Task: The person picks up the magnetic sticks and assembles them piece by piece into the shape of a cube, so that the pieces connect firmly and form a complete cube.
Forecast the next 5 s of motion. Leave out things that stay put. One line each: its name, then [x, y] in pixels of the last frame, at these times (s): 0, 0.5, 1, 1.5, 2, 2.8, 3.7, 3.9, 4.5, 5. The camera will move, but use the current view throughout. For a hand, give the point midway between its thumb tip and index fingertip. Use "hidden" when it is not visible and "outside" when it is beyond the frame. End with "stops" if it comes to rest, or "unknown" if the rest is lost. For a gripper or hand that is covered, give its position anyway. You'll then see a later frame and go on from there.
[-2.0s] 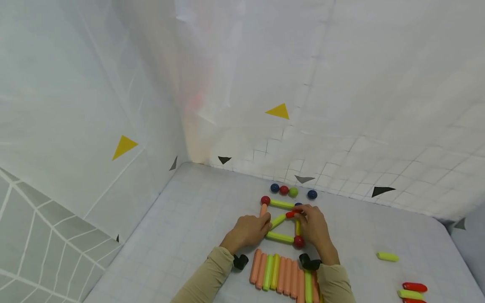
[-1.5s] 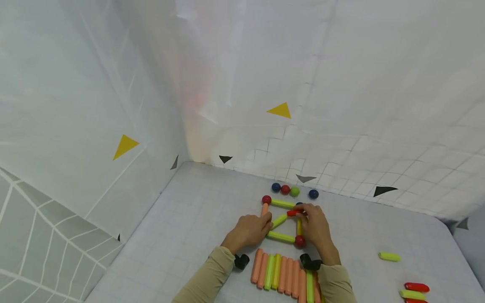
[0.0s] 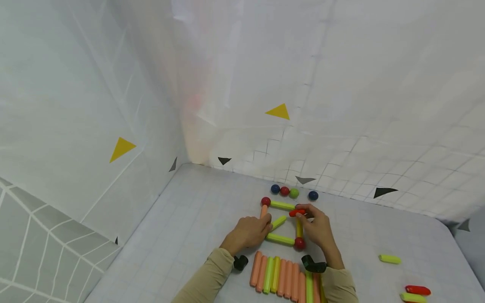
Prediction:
long lime-green magnetic stick: [278, 222] [278, 223] [278, 223] [278, 222] [278, 224] [280, 224] [281, 234] stops
long salmon-pink magnetic stick: [262, 274] [262, 274] [262, 274] [262, 274] [262, 274] [262, 274] [262, 274] [258, 273] [260, 274] [286, 238]
left hand: [275, 228] [274, 227] [274, 227] [274, 227] [274, 228] [274, 228] [266, 236] [267, 235] [273, 236] [272, 237]
right hand: [302, 211] [298, 217] [295, 216] [292, 216] [290, 218] [288, 220] [267, 267] [262, 272] [266, 274] [291, 238]

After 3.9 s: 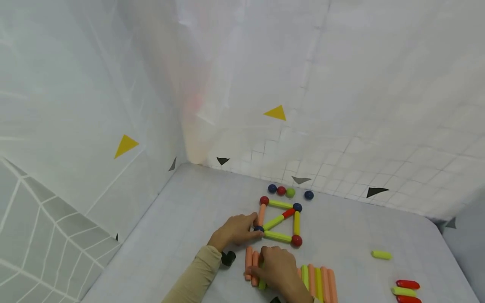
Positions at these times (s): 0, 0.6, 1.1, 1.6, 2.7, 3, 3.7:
square frame of magnetic sticks and balls: [279, 221] [286, 222] stops
long salmon-pink magnetic stick: [255, 268] [257, 270] [283, 235] [288, 218] [273, 223] stops
left hand: [264, 233] [270, 233] [270, 234] [273, 237] [278, 233] stops
right hand: [260, 268] [263, 269] [287, 234] [292, 217] [284, 220] [295, 214] [278, 185]

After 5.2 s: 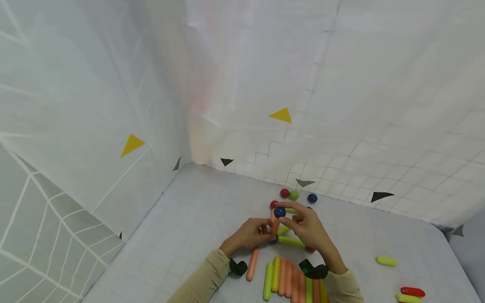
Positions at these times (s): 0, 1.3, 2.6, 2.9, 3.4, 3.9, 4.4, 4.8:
long salmon-pink magnetic stick: [252, 264] [250, 262] [306, 220] [302, 216] stops
left hand: [280, 236] [280, 235] [280, 237] [280, 237] [285, 224] [295, 216] stops
right hand: [283, 213] [256, 273] [318, 219] [316, 216] [316, 216] [317, 215] [311, 196] [296, 196]

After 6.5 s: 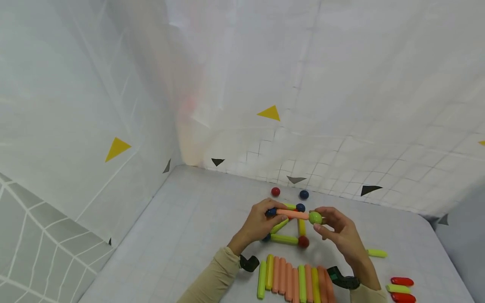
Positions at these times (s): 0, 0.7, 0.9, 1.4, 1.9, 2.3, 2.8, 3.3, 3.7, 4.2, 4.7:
long lime-green magnetic stick: [262, 279] [262, 279] [262, 279] [261, 282] [259, 276] [277, 243] [308, 230] stops
right hand: [318, 217] [270, 258] [265, 265] [264, 269] [263, 280] [283, 254] [311, 238] [312, 235] [310, 234] [308, 239] [308, 239]

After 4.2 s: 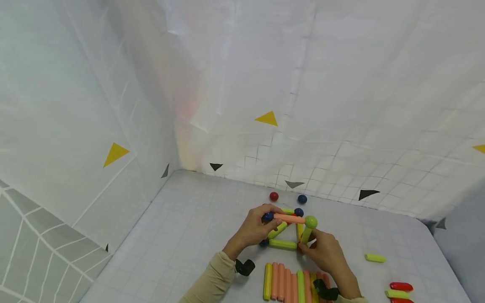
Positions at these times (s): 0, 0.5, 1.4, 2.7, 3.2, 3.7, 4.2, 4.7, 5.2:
short lime-green magnetic stick: [375, 258] [375, 258] hidden [288, 239] [278, 227] [280, 227] stops
long yellow magnetic stick: [268, 281] [268, 281] [268, 281] [268, 281] [268, 281] [268, 281] [268, 280] [267, 272] [295, 246]
left hand: [288, 219] [283, 218] [279, 219] [276, 215] [275, 213] [279, 219] [280, 220] stops

